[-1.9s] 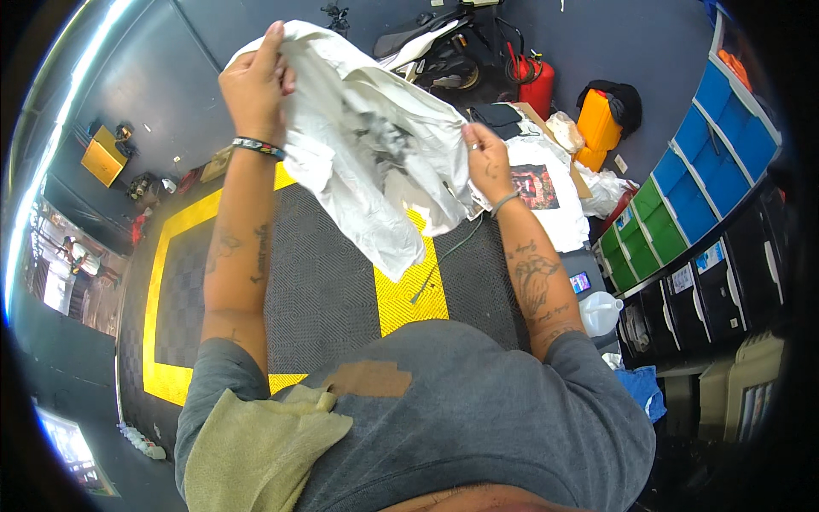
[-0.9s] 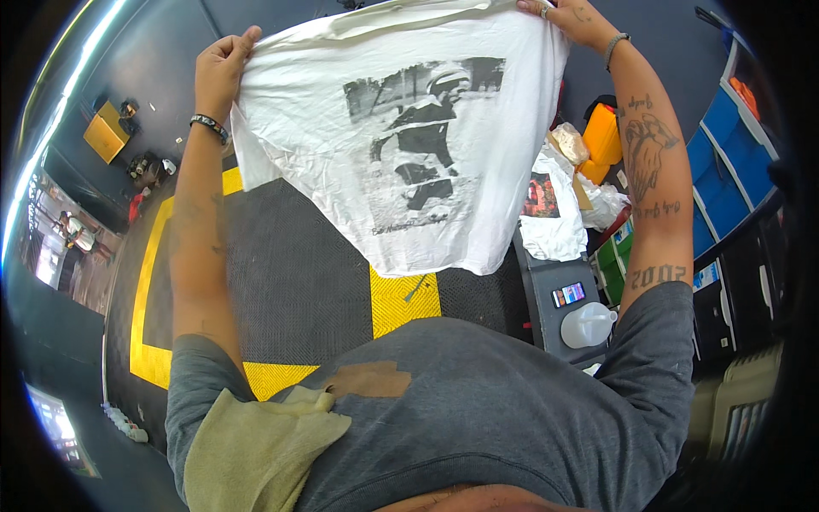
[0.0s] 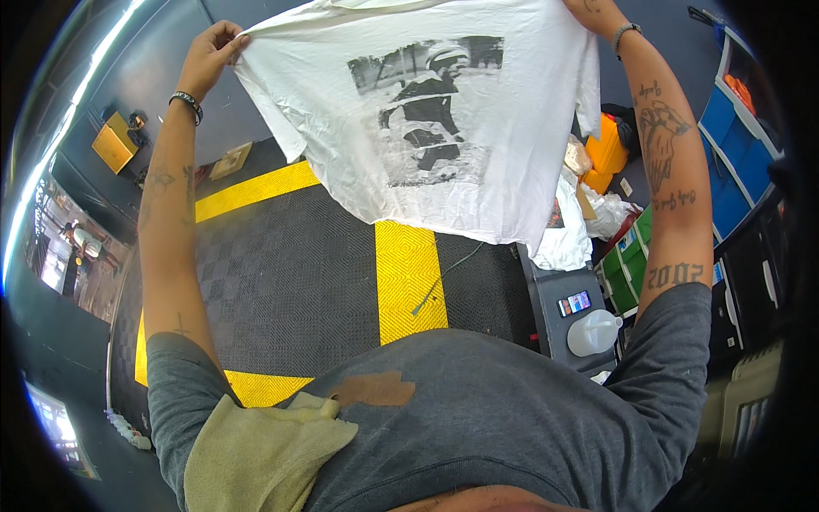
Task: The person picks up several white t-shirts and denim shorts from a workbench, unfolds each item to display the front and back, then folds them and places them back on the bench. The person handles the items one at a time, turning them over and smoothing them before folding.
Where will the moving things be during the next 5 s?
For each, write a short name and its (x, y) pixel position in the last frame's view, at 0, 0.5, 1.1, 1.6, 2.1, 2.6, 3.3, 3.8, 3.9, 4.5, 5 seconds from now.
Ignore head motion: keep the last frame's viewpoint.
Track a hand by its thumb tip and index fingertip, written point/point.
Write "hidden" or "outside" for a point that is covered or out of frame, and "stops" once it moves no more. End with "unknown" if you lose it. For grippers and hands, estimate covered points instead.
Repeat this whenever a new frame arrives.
white t-shirt with black-and-white print: (425, 113) (428, 109) (432, 96) (456, 341) (469, 269) (493, 257) (568, 187) (574, 203) stops
blue denim shorts: (609, 359) (609, 359) (609, 359) (609, 359) (609, 359) (609, 359) (609, 359) (609, 359) (609, 359) (698, 373) (689, 283)
left hand: (247, 37)/(242, 42) (259, 29)/(257, 33) (261, 13)/(281, 14) (391, 298)/(394, 306) (419, 199)/(418, 189) (449, 183)/(450, 180) (513, 125)/(512, 127) (472, 235)/(469, 238) (491, 228)/(489, 233) (503, 278)/(503, 278) (554, 322)/(541, 329)
right hand: outside outside/(543, 1) outside (512, 331)/(516, 328) (549, 318)/(559, 313) (548, 301)/(547, 300) (575, 225)/(579, 218) (552, 398)/(546, 407) (585, 398)/(584, 415) (623, 418)/(626, 419) (638, 416)/(653, 405)

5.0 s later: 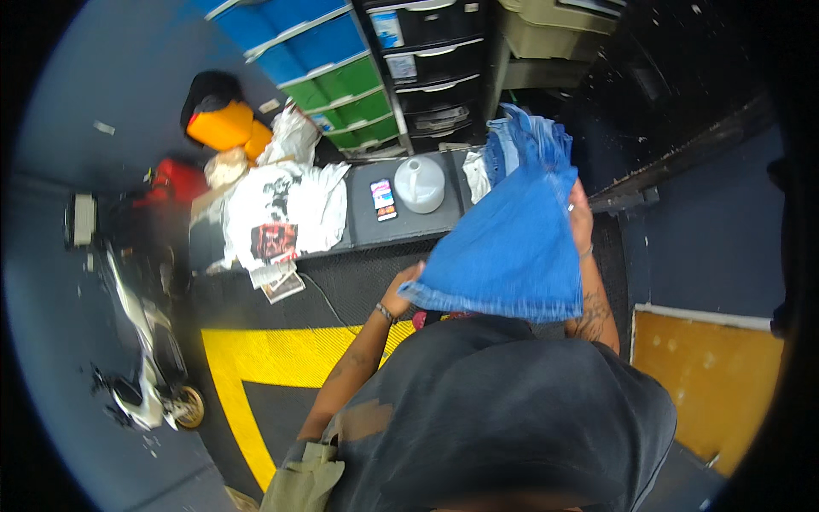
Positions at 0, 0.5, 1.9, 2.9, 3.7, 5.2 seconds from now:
blue denim shorts: (509, 250) (418, 348) outside outside outside outside
left hand: (426, 266)/(428, 270) (375, 348)/(370, 307) outside outside outside outside
right hand: (562, 192)/(554, 167) (462, 355)/(449, 363) (242, 434)/(216, 433) (216, 509)/(184, 468) outside outside

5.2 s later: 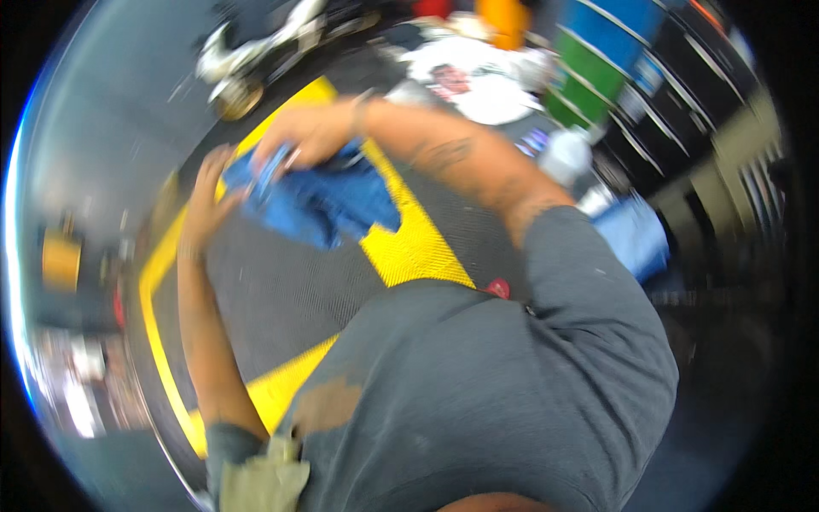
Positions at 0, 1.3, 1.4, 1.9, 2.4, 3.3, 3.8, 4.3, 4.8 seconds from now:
blue denim shorts: (314, 196) (316, 283) (309, 293) (240, 340) (258, 324) (289, 279) (291, 274) (290, 278) (296, 265)
left hand: (243, 192)/(232, 157) (290, 313)/(288, 303) (277, 317)/(275, 312) (171, 356)/(179, 357) (229, 306)/(238, 303) (266, 248)/(262, 253) (284, 263)/(284, 263) (267, 266)/(267, 263) (283, 265)/(287, 264)
right hand: (279, 178)/(262, 172) (380, 264)/(381, 258) (375, 264)/(374, 259) (240, 262)/(244, 258) (240, 313)/(230, 312) (256, 241)/(249, 239) (263, 252)/(263, 247) (264, 256)/(275, 248) (276, 256)/(290, 247)

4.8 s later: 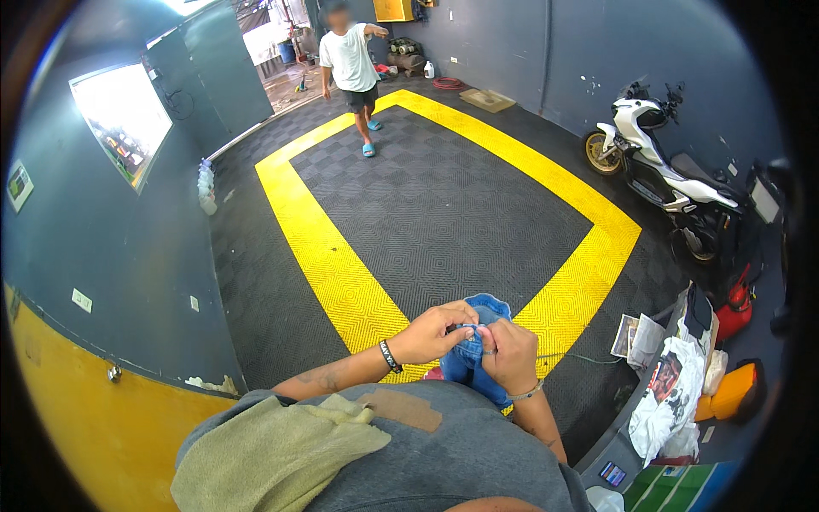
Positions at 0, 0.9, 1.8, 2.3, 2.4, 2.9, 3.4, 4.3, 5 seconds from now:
blue denim shorts: (475, 348) (474, 358) (479, 408) (517, 359) (517, 360) (481, 412) (518, 406) (515, 412) (586, 374)
left hand: (473, 334)/(474, 333) (476, 347)/(481, 346) (488, 370)/(473, 366) (531, 323)/(520, 330) (531, 331)/(525, 337) (475, 385)/(481, 397) (515, 396)/(510, 398) (531, 387)/(524, 391) (519, 283)/(512, 265)
right hand: (481, 328)/(492, 338) (477, 347)/(497, 351) (475, 381)/(481, 374) (525, 340)/(543, 341) (522, 348)/(538, 347) (485, 389)/(486, 393) (525, 388)/(523, 401) (507, 411)/(523, 400) (693, 386)/(704, 389)

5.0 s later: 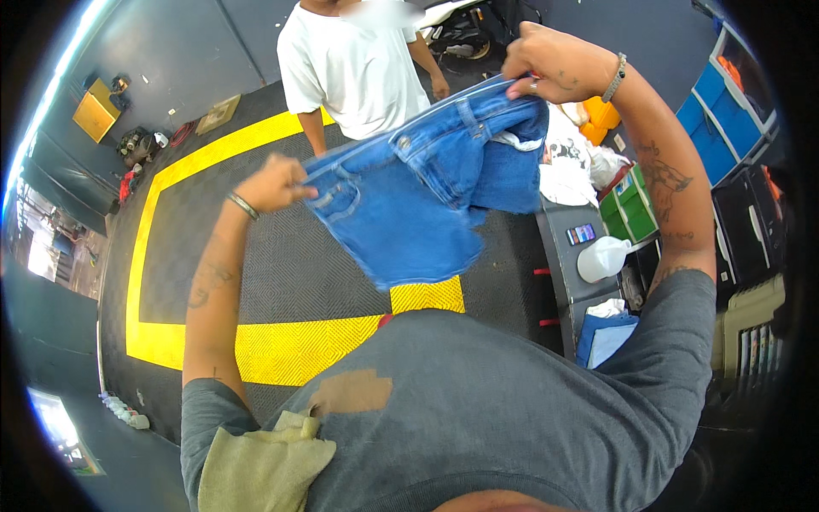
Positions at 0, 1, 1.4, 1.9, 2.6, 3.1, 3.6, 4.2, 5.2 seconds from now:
blue denim shorts: (422, 186) (393, 74) (406, 54) (414, 82) (426, 180) (448, 269) (508, 266) (541, 191) (558, 120)
left hand: (311, 194)/(295, 190) outside (253, 3)/outside (278, 8)/(261, 17) (336, 79)/(334, 88) (452, 258)/(448, 256) (523, 224)/(527, 211) (541, 121)/(565, 109) (551, 117)/(557, 112)
right hand: (514, 92)/(530, 85) (526, 20)/(526, 13) outside (531, 1)/outside (513, 129)/(522, 139) (450, 264)/(464, 264) (528, 238)/(543, 204) (565, 164)/(571, 149) (583, 130)/(580, 120)

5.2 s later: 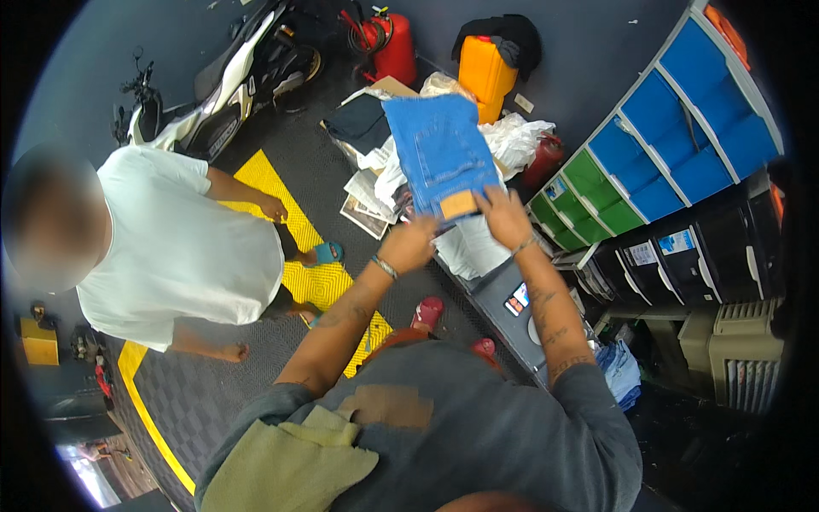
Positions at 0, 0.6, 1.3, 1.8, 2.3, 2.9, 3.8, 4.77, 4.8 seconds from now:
blue denim shorts: (442, 156) (442, 195) (442, 195) (442, 195) (442, 195) (442, 195) (442, 195) hidden hidden
light blue jeans: (621, 371) (621, 371) (609, 383) (628, 412) (584, 418) (470, 486) outside outside outside
left hand: (434, 239)/(438, 219) (389, 283)/(384, 275) (430, 373)/(425, 368) (528, 396)/(519, 389) (564, 390)/(573, 386) (460, 447)/(478, 432) outside unknown
right hand: (488, 214)/(478, 197) (526, 363)/(520, 368) (571, 389)/(597, 385) (639, 424)/(638, 409) (560, 472)/(552, 457) (498, 490)/(516, 470) outside (165, 511)/(181, 504) outside/(187, 508)

